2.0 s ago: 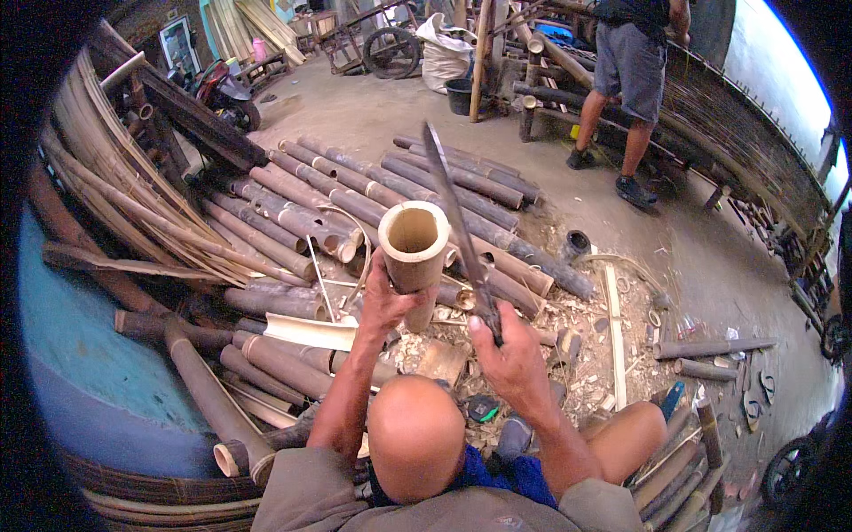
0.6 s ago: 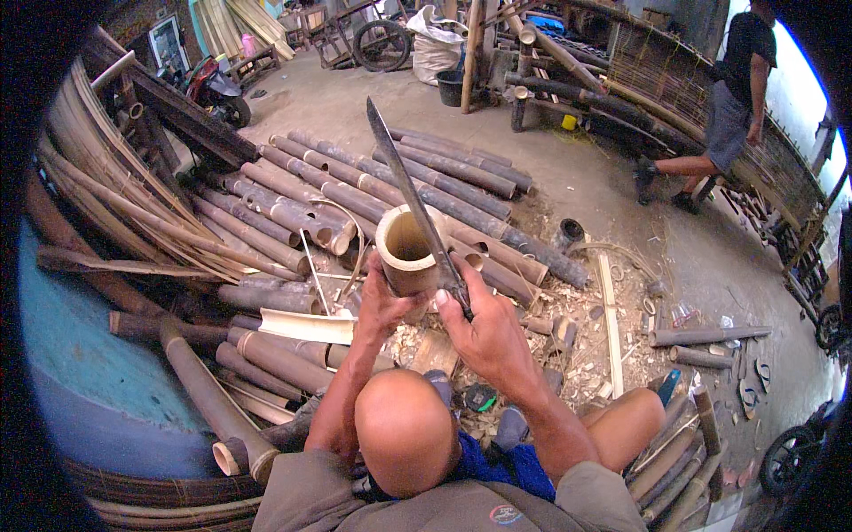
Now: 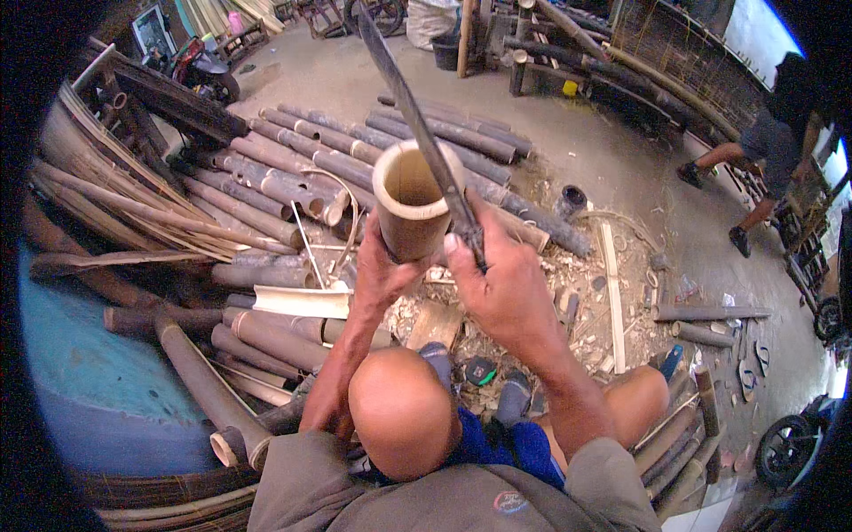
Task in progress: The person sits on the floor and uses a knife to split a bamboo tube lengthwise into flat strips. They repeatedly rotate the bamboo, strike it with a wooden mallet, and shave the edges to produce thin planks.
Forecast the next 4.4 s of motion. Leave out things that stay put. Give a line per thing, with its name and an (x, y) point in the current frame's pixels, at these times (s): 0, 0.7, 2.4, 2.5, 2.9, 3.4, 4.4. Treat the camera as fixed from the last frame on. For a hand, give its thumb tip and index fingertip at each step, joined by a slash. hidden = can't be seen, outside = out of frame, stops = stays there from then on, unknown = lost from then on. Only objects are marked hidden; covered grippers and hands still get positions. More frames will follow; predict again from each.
thick hollow bamboo tube: (414, 233) (403, 227) (431, 228) (437, 227) (400, 206) (397, 211) (403, 221)
long machete knife: (426, 144) (403, 154) (454, 158) (460, 157) (472, 194) (444, 235) (443, 233)
left hand: (442, 255)/(395, 199) (432, 265)/(396, 227) (431, 214)/(422, 172) (436, 215)/(428, 173) (378, 171)/(368, 142) (378, 171)/(373, 149) (401, 183)/(384, 164)
right hand: (451, 242)/(471, 192) (433, 231)/(456, 184) (460, 241)/(462, 238) (464, 241)/(473, 231) (473, 288)/(475, 276) (460, 317)/(465, 305) (467, 311)/(478, 301)

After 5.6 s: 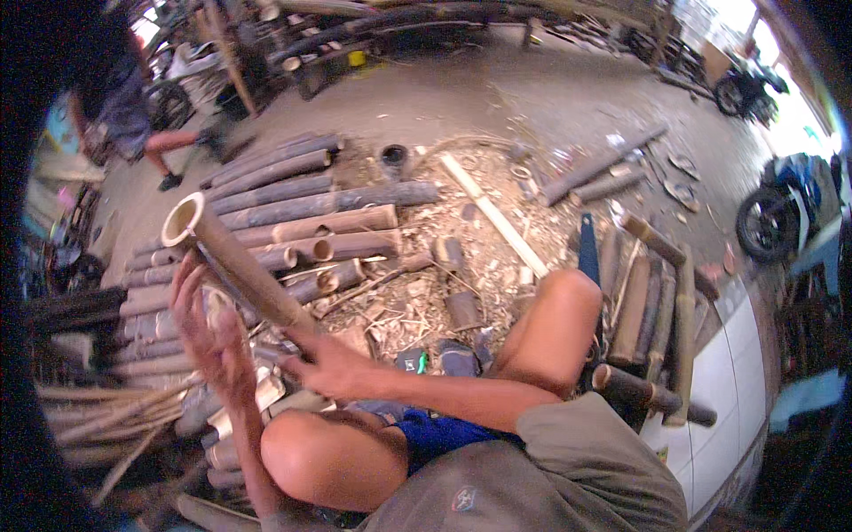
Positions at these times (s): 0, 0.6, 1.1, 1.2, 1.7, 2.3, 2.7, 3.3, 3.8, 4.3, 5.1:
thick hollow bamboo tube: (244, 277) (233, 276) (222, 284) (235, 260) (221, 282) stops
long machete knife: (242, 303) (207, 325) (187, 337) (201, 313) (208, 328) (228, 362) (251, 368) (259, 366) stops
worn wooden club mallet: hidden (558, 345) (527, 337) (543, 348) (440, 81) (142, 332) (207, 336) (215, 339) (215, 338) (113, 187) (98, 173)
left hand: (229, 305)/(200, 268) (217, 357)/(221, 345) (210, 372)/(218, 363) (214, 369)/(223, 361) (221, 371)/(241, 375) (245, 387)/(251, 397) (261, 388)/(263, 397) (273, 382)/(271, 388) stops
right hand: (281, 360)/(284, 329) (276, 384)/(273, 359) (520, 378)/(545, 351) (522, 384)/(545, 361) (497, 229)/(537, 157) (229, 327)/(193, 272) (281, 334)/(256, 294) (291, 337)/(266, 299) (272, 334)/(250, 285) (169, 304)/(161, 215) (167, 312)/(163, 223)

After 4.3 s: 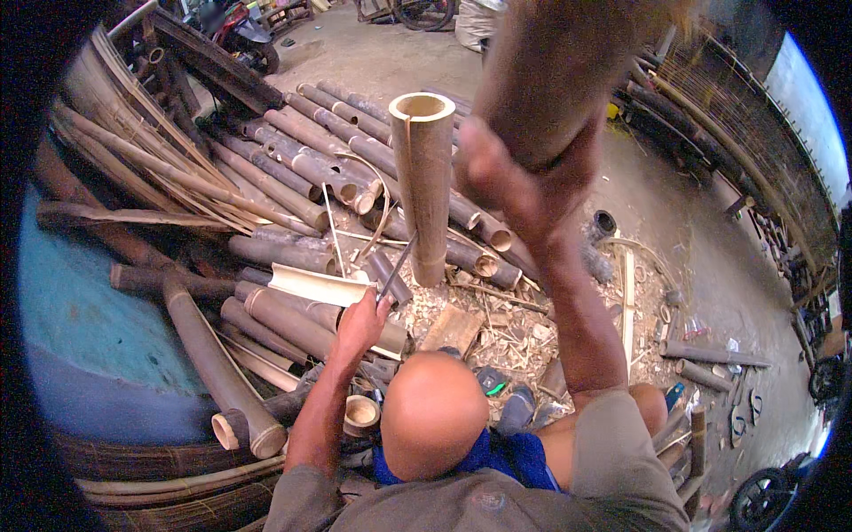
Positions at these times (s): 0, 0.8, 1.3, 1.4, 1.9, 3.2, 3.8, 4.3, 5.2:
thick hollow bamboo tube: (425, 190) (425, 190) (425, 190) (425, 190) (425, 190) (435, 209) (442, 234) (445, 208) (446, 206)
long machete knife: (394, 273) (392, 277) (395, 277) (397, 276) (408, 295) (468, 332) (468, 334) (462, 311) (466, 332)
worn wooden club mallet: (559, 60) (609, 53) (460, 86) (598, 94) (462, 261) (528, 320) stops
left hand: (389, 299)/(374, 301) (389, 297)/(373, 302) (392, 299)/(376, 299) (395, 297)/(379, 298) (412, 311)/(395, 299) (452, 126)/(438, 119) (452, 173)/(434, 167) (468, 128)/(450, 123) (467, 110)/(442, 110)
right hand: (442, 177)/(505, 109) (470, 192)/(508, 119) (469, 206)/(503, 161) (473, 214)/(512, 163) (486, 328)/(511, 297) (469, 352)/(475, 331) (472, 338)/(465, 330) (465, 343)/(453, 334) (466, 360)/(479, 337)

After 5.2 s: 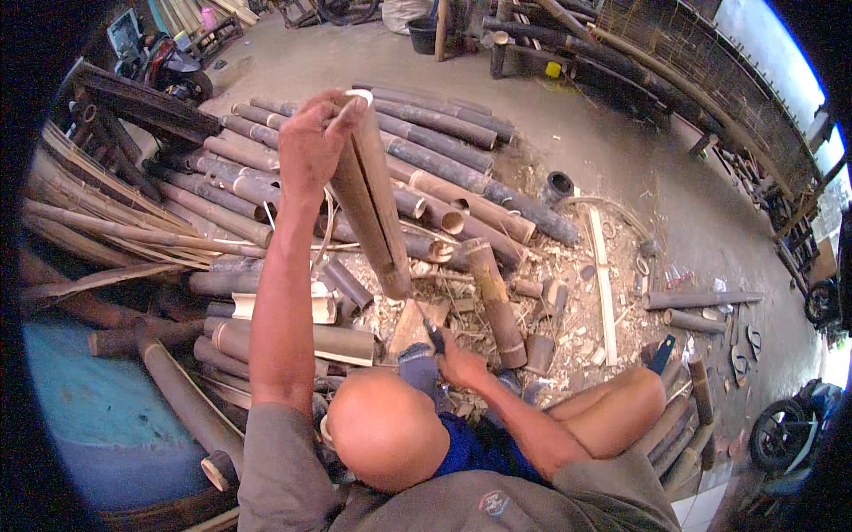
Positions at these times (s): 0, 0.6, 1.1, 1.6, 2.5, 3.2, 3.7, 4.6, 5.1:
thick hollow bamboo tube: (371, 206) (331, 175) (322, 207) (325, 247) (335, 247) (329, 228) (342, 235) (393, 150) (451, 158)
long machete knife: (429, 327) (415, 295) (444, 302) (448, 321) (451, 324) (439, 325) (459, 336) (478, 315) (449, 305)
left hand: (360, 103)/(340, 109) (295, 86)/(285, 100) (222, 123)/(224, 142) (225, 172)/(233, 194) (237, 170)/(237, 199) (238, 147)/(229, 181) (255, 164)/(247, 199) (374, 106)/(341, 105) (413, 106)/(383, 105)
right hand: (435, 356)/(444, 329) (418, 312)/(430, 298) (439, 310)/(451, 306) (437, 323)/(457, 315) (443, 327)/(457, 318) (437, 333)/(446, 322) (455, 340)/(468, 335) (502, 349)/(522, 346) (444, 322)/(457, 316)

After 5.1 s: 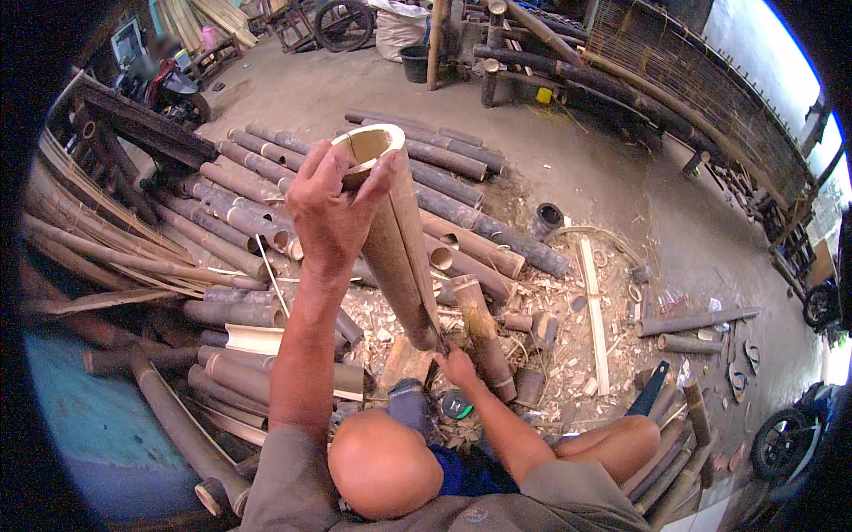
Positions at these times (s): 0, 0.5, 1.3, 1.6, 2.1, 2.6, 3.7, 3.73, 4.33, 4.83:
thick hollow bamboo tube: (397, 250) (401, 250) (401, 248) (417, 247) (384, 253) (402, 253) (393, 262) (393, 258) (374, 247) (371, 265)
long machete knife: (439, 340) (463, 354) (461, 362) (435, 349) (455, 372) (436, 347) (437, 350) (436, 342) (458, 358) (440, 351)
left hand: (390, 158)/(360, 157) (399, 158)/(372, 157) (391, 155)/(367, 149) (410, 150)/(385, 149) (360, 152)/(335, 167) (391, 151)/(364, 157) (358, 152)/(349, 153) (363, 150)/(350, 150) (335, 145)/(314, 159) (343, 240)/(250, 194)
right hand: (434, 357)/(448, 350) (478, 393)/(498, 388) (476, 405)/(493, 399) (430, 360)/(442, 357) (463, 403)/(475, 402) (430, 361)/(444, 356) (431, 367)/(450, 370) (433, 361)/(453, 366) (472, 410)/(487, 416) (448, 401)/(463, 409)

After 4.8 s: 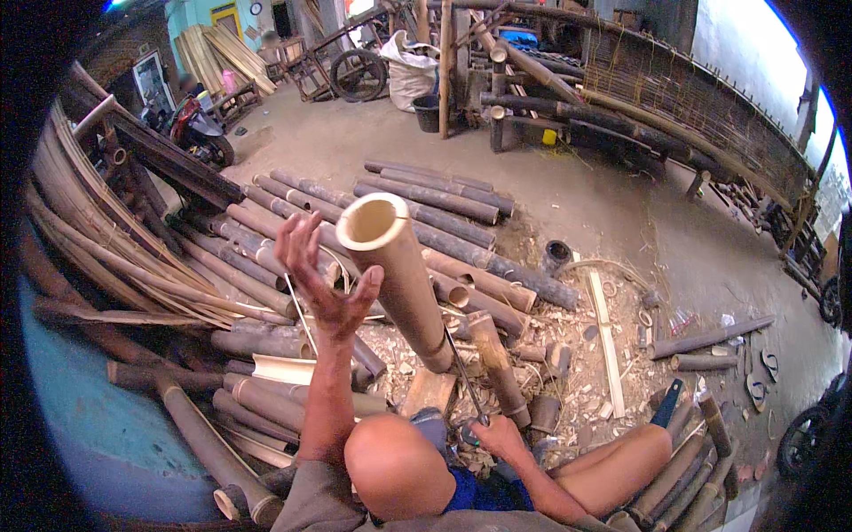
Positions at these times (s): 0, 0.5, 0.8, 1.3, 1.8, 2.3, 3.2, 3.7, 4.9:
thick hollow bamboo tube: (406, 286) (372, 261) (352, 284) (353, 286) (358, 295) (361, 297) (357, 281) (335, 288) (357, 278)
long machete knife: (465, 379) (475, 382) (463, 360) (442, 336) (391, 312) (396, 312) (376, 293) (337, 323) (336, 357)
worn wooden club mallet: (498, 368) (498, 368) (498, 368) (498, 368) (498, 368) (498, 368) (498, 368) (498, 368) (330, 297)
left hand: (383, 265)/(307, 224) (397, 236)/(313, 213) (368, 261)/(293, 234) (352, 253)/(320, 235) (349, 267)/(330, 251) (353, 269)/(336, 252) (391, 296)/(361, 257) (350, 354)/(343, 332) (326, 393)/(329, 370)
right hand: (472, 425)/(485, 434) (483, 427)/(497, 432) (474, 419)/(485, 408) (466, 404)/(472, 391) (427, 386)/(434, 362) (429, 388)/(441, 364) (408, 370)/(417, 341) (408, 361)/(413, 336) (413, 331)/(392, 274)

